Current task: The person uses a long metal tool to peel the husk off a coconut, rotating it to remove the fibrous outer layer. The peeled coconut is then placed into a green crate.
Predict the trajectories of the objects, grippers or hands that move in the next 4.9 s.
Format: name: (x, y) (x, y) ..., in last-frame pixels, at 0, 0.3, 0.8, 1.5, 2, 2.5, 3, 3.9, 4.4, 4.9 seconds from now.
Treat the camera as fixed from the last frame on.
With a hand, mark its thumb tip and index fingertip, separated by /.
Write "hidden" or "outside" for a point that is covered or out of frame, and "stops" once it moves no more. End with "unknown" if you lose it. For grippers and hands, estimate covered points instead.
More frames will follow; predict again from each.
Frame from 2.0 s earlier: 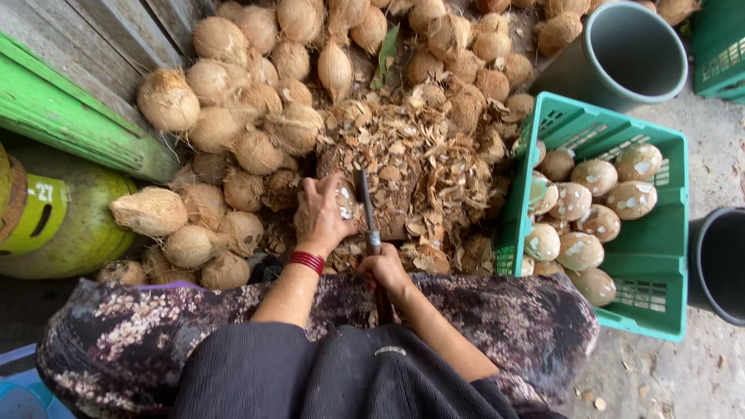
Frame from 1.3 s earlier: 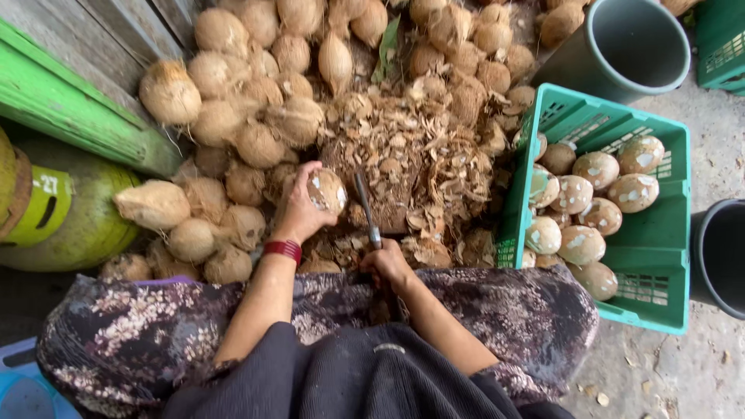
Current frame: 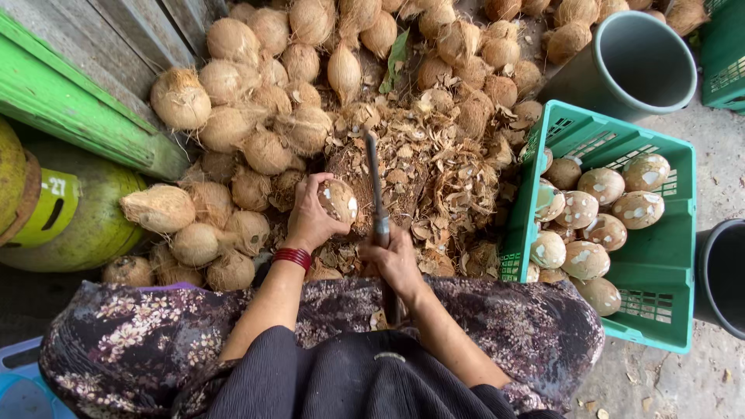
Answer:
machete with wooden handle: (380, 215) (369, 231) (376, 222) (367, 230) (366, 228) (361, 231) (367, 233) (366, 233) (366, 225) (366, 226)
right hand: (368, 251)/(369, 250) (355, 262)/(360, 260) (362, 244)/(366, 246) (360, 265)/(361, 261) (358, 264)/(361, 260) (348, 265)/(354, 259) (361, 262)/(359, 256) (359, 269)/(362, 264) (356, 263)/(360, 255) (351, 259)/(357, 252)

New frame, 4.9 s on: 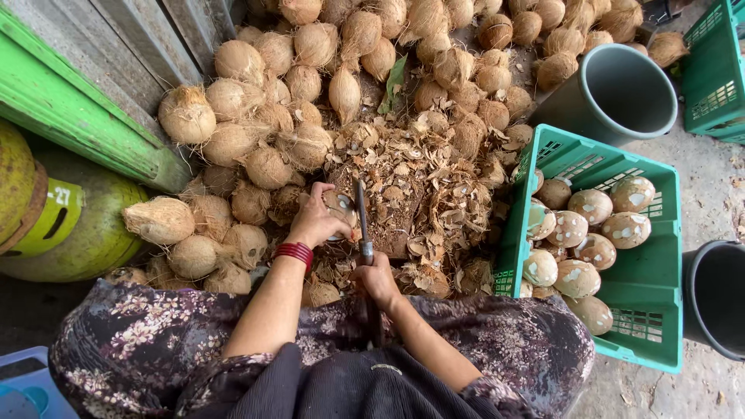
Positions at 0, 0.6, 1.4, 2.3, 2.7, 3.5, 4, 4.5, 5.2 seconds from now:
right hand: (350, 271)/(356, 264) (349, 274)/(357, 276) (362, 279)/(366, 273) (359, 285)/(361, 281) (357, 276)/(355, 265) (362, 279)/(367, 272) (357, 270)/(363, 265) (356, 269)/(363, 265) (354, 275)/(361, 267)

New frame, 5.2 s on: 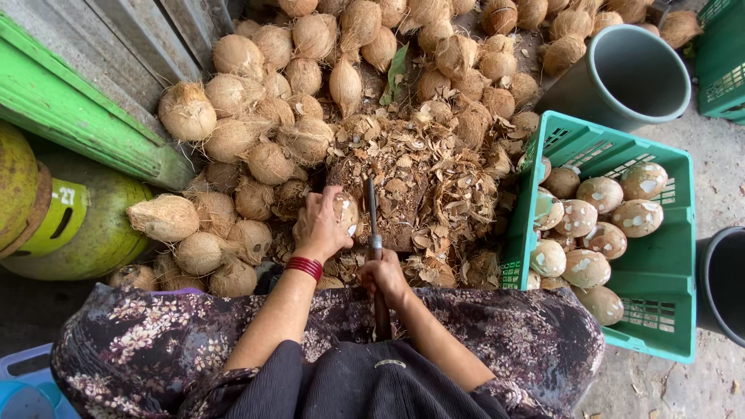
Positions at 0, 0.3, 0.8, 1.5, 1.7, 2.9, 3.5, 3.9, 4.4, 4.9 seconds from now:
machete with wooden handle: (375, 235) (373, 236) (375, 234) (385, 224) (368, 239) (389, 227) (387, 226) (385, 227) (389, 223) (370, 234)
left hand: (349, 243)/(339, 190) (347, 244)/(338, 192) (322, 228)/(329, 186) (325, 223)/(339, 190) (327, 230)/(336, 190) (344, 238)/(341, 190) (343, 243)/(337, 192) (342, 243)/(338, 192) stops
right hand: (360, 270)/(366, 262) (364, 262)/(371, 259) (369, 269)/(372, 265) (370, 252)/(376, 253) (361, 270)/(364, 269) (376, 260)/(382, 260) (368, 260)/(377, 262) (372, 260)/(378, 258) (377, 260)/(383, 255) (363, 266)/(368, 260)

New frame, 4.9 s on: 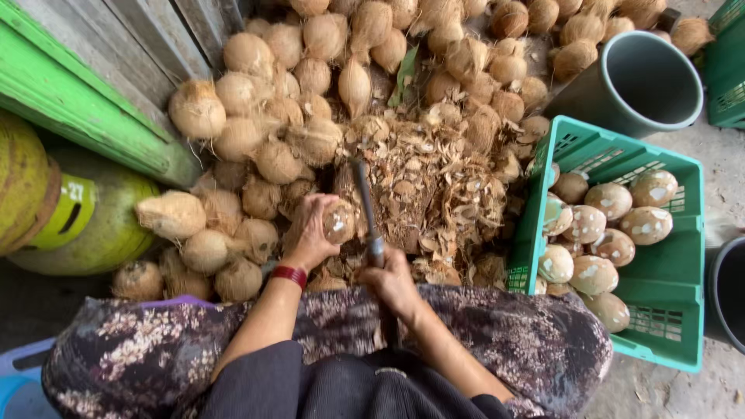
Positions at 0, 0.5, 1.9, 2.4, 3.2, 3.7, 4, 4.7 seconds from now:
partly peeled coconut: (338, 221) (336, 220) (346, 207) (350, 208) (355, 194) (338, 213) (350, 213) (346, 213)
machete with wooden handle: (374, 237) (380, 240) (389, 237) (369, 236) (387, 221) (374, 243) stops
left hand: (340, 242)/(337, 193) (351, 240)/(331, 193) (365, 241)/(336, 181) (364, 227)/(342, 181) (359, 222)/(352, 180) (349, 243)/(332, 189) (358, 238)/(342, 187) (347, 245)/(340, 194)
right hand: (366, 270)/(371, 264) (369, 275)/(372, 271) (379, 275)/(380, 265) (373, 270)/(364, 259) (373, 257)/(380, 253) (369, 276)/(371, 270) (370, 268)/(371, 262) (358, 273)/(366, 266)

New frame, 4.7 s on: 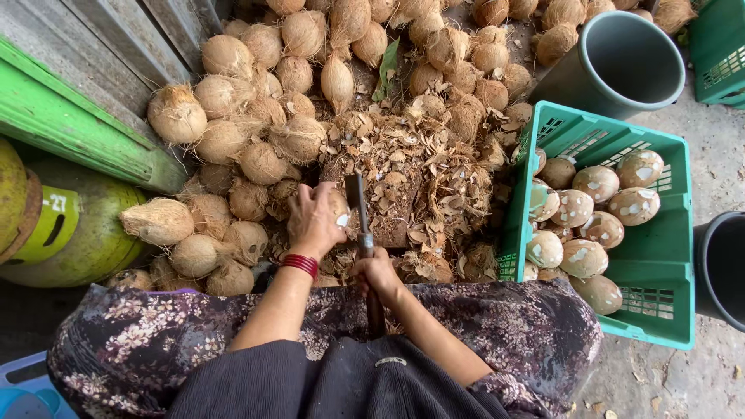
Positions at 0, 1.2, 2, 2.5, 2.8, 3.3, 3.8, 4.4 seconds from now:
partly peeled coconut: (335, 208) (344, 204) (340, 206) (323, 199) (329, 203) (336, 208) stops
machete with wooden handle: (365, 234) (382, 226) (370, 223) (370, 231) (363, 230) (366, 234) stops
left hand: (338, 241)/(328, 189) (349, 234)/(338, 180) (348, 232)/(340, 180) (338, 226)/(312, 175) (342, 233)/(324, 180) (342, 229)/(332, 183) (339, 233)/(325, 185) (341, 229)/(323, 185)
right hand: (349, 268)/(356, 260) (367, 249)/(376, 249) (365, 263)/(369, 257) (361, 265)/(366, 263) (357, 269)/(361, 265) (345, 267)/(354, 262) (357, 261)/(361, 260) (354, 256)/(360, 255)

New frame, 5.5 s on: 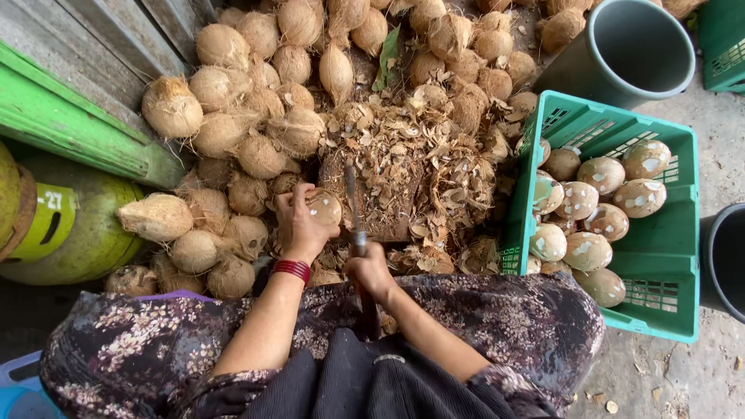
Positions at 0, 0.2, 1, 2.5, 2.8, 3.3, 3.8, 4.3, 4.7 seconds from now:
partly peeled coconut: (322, 208) (321, 210) (327, 214) (320, 209) (327, 209) (330, 202) (341, 208) (337, 202) (335, 202)
machete with wooden handle: (357, 230) (360, 230) (377, 228) (383, 230) (370, 233) (370, 233) (365, 235) (379, 232) (367, 223)
left hand: (338, 230)/(313, 189) (342, 229)/(310, 188) (340, 235)/(314, 194) (337, 227)/(308, 175) (344, 230)/(321, 183) (350, 231)/(321, 177) (353, 228)/(326, 181) (354, 227)/(325, 175) (351, 227)/(329, 174)
right hand: (346, 258)/(354, 257) (353, 267)/(360, 265) (354, 263)/(361, 261) (368, 257)/(374, 254) (365, 270)/(367, 264) (358, 272)/(361, 265) (353, 269)/(357, 263) (362, 266)/(366, 262) (366, 259)/(370, 255)

